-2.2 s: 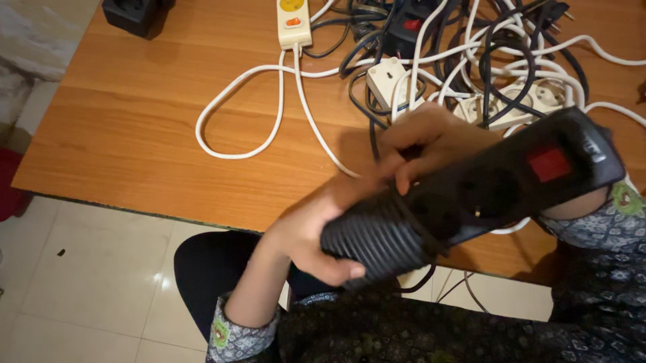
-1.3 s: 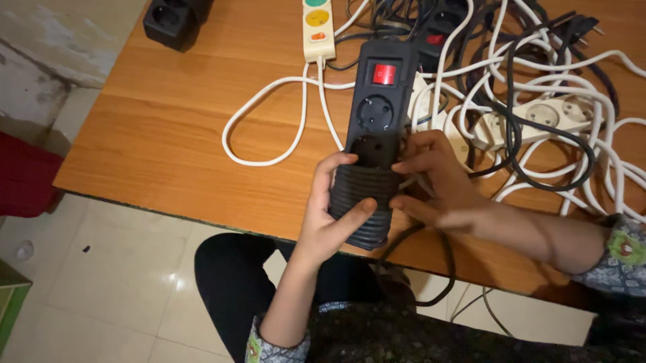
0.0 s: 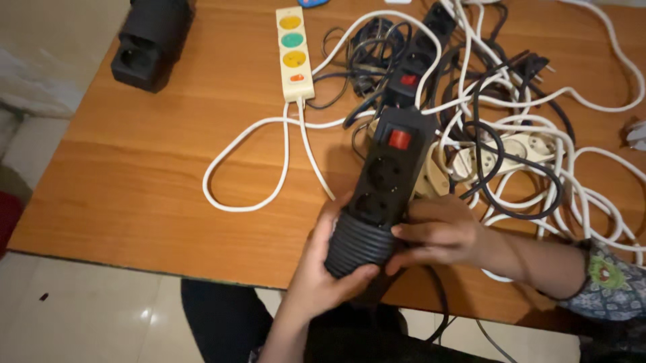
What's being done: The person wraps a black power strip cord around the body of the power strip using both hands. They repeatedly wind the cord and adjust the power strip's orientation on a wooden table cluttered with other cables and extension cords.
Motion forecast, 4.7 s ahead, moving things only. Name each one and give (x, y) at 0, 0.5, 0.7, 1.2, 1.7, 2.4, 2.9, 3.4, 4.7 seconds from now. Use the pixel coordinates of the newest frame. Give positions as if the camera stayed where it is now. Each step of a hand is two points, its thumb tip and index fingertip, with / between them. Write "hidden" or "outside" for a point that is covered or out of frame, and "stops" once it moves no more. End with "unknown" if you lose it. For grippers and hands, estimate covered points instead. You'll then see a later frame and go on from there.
black power strip with red switch and black cord: (382, 192) (373, 197) (374, 202) (358, 201) (344, 197) (367, 220) (363, 236) (375, 223) (402, 242)
left hand: (376, 268)/(350, 196) (373, 266)/(343, 197) (371, 270)/(343, 198) (372, 280)/(342, 213) (370, 269)/(331, 198) (378, 288)/(339, 211) (379, 292)/(345, 218) (371, 299)/(373, 234) (362, 332)/(373, 280)
right hand: (399, 271)/(399, 232) (399, 263)/(398, 220) (396, 266)/(396, 224) (393, 256)/(384, 233) (461, 223)/(417, 205) (392, 208)/(373, 192) (368, 229)/(334, 198) (363, 222)/(341, 201) (346, 178)/(345, 177)

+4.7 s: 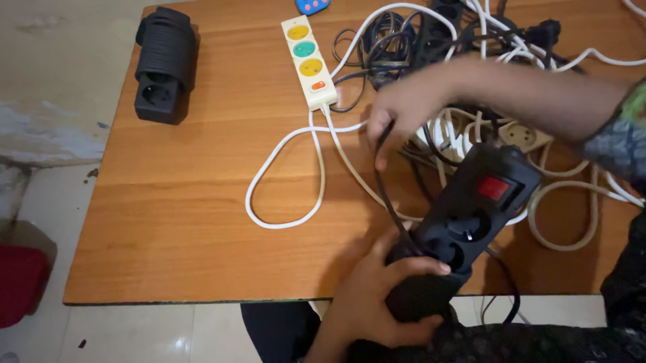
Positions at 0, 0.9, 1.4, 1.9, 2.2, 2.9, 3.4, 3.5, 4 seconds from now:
black power strip with red switch and black cord: (459, 230) (483, 247) (514, 253) (505, 236) (503, 211) (460, 182) (453, 178) (451, 174) (405, 167)
left hand: (435, 326)/(438, 273) (449, 321)/(458, 295) (445, 310)/(453, 279) (436, 286)/(462, 265) (441, 281)/(417, 201) (434, 252)/(399, 180) (434, 262)/(418, 181) (434, 254)/(418, 179) (416, 224)/(376, 173)
right hand: (387, 173)/(383, 172) (466, 240)/(448, 221) (461, 248)/(447, 227) (483, 244)/(471, 225) (514, 225)/(505, 206) (459, 223)/(458, 211) (454, 228)/(454, 209) (453, 229)/(453, 208) (467, 217)/(475, 205)

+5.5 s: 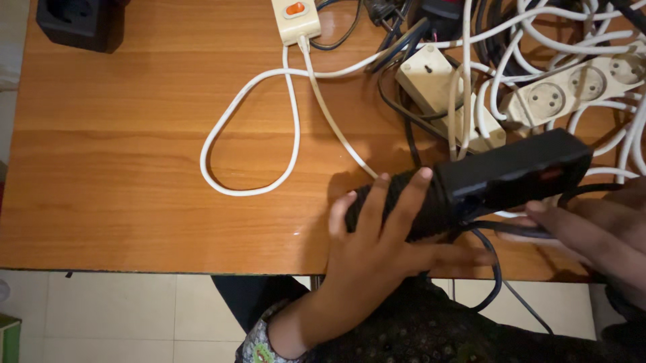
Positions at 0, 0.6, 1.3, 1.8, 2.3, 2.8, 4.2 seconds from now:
black power strip with red switch and black cord: (474, 187) (476, 204) (484, 228) (480, 234) (500, 256) (503, 249) (477, 179)
left hand: (459, 244)/(491, 227) (449, 252)/(481, 227) (444, 259)/(477, 247) (446, 269)/(477, 259) (439, 273)/(467, 281) (434, 275)/(417, 237) (384, 286)/(409, 191)
right hand: (559, 255)/(531, 223) (558, 243)/(535, 201) (510, 216)/(494, 175) (478, 208)/(474, 180) (463, 206)/(455, 192) (443, 244)/(419, 170) (456, 225)/(443, 211)

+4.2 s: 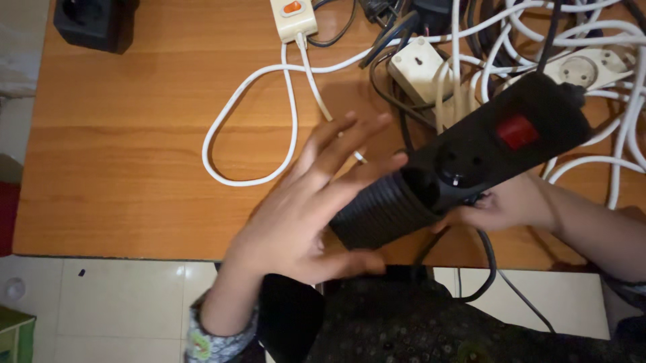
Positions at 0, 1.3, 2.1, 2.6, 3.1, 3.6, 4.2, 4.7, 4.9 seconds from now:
black power strip with red switch and black cord: (462, 163) (452, 138) (472, 172) (407, 125) (359, 107) (382, 127) (408, 155) (431, 161) (418, 163)
left hand: (373, 266)/(392, 169) (406, 262)/(436, 184) (421, 251)/(409, 156) (404, 210)/(337, 124) (378, 187)/(306, 111) (381, 215)/(318, 118) (396, 230)/(352, 138) (430, 236)/(371, 147) (412, 255)/(369, 149)
right hand: (447, 212)/(433, 199) (450, 207)/(443, 191) (438, 206)/(424, 175) (427, 209)/(422, 172) (442, 203)/(451, 188) (465, 213)/(472, 199) (458, 214)/(458, 215) (435, 212)/(435, 193) (429, 185)/(425, 138)

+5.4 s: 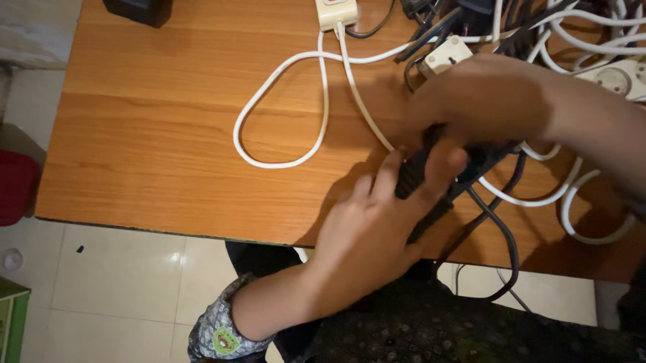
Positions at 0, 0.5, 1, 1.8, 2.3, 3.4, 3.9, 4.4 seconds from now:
black power strip with red switch and black cord: (466, 169) (474, 168) (469, 167) (499, 187) (438, 161) (384, 110) (426, 122) (451, 131)
left hand: (448, 232)/(456, 156) (439, 240)/(468, 203) (409, 251)/(431, 221) (443, 237)/(406, 153) (406, 232)/(410, 210) (408, 190)/(379, 122) (424, 206)/(389, 121) (428, 211)/(463, 177)
right hand: (426, 171)/(418, 144) (434, 196)/(427, 164) (436, 126)/(436, 104) (450, 140)/(442, 131) (456, 179)/(451, 171) (479, 186)/(463, 157) (475, 171)/(448, 155) (480, 166)/(482, 134)

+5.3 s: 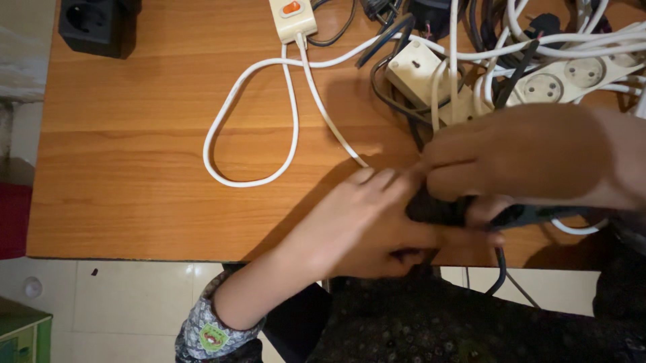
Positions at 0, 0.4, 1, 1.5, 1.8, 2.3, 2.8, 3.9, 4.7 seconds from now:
black power strip with red switch and black cord: (485, 210) (510, 200) (504, 207) (478, 203) (440, 200) (433, 236) (243, 160) (337, 110) (348, 98)
left hand: (415, 250)/(453, 195) (421, 244)/(501, 253) (408, 260)/(470, 242) (389, 270)/(424, 233) (377, 268)/(397, 239) (375, 272)/(371, 176) (322, 256)/(311, 175) (362, 189)/(323, 152) (372, 177)/(308, 118)
right hand: (488, 212)/(461, 203) (476, 215)/(447, 175) (459, 213)/(429, 165) (434, 162)/(447, 101) (422, 78)/(460, 55) (431, 85)/(449, 57) (442, 163)/(423, 146) (451, 191)/(428, 167) (457, 191)/(439, 127)

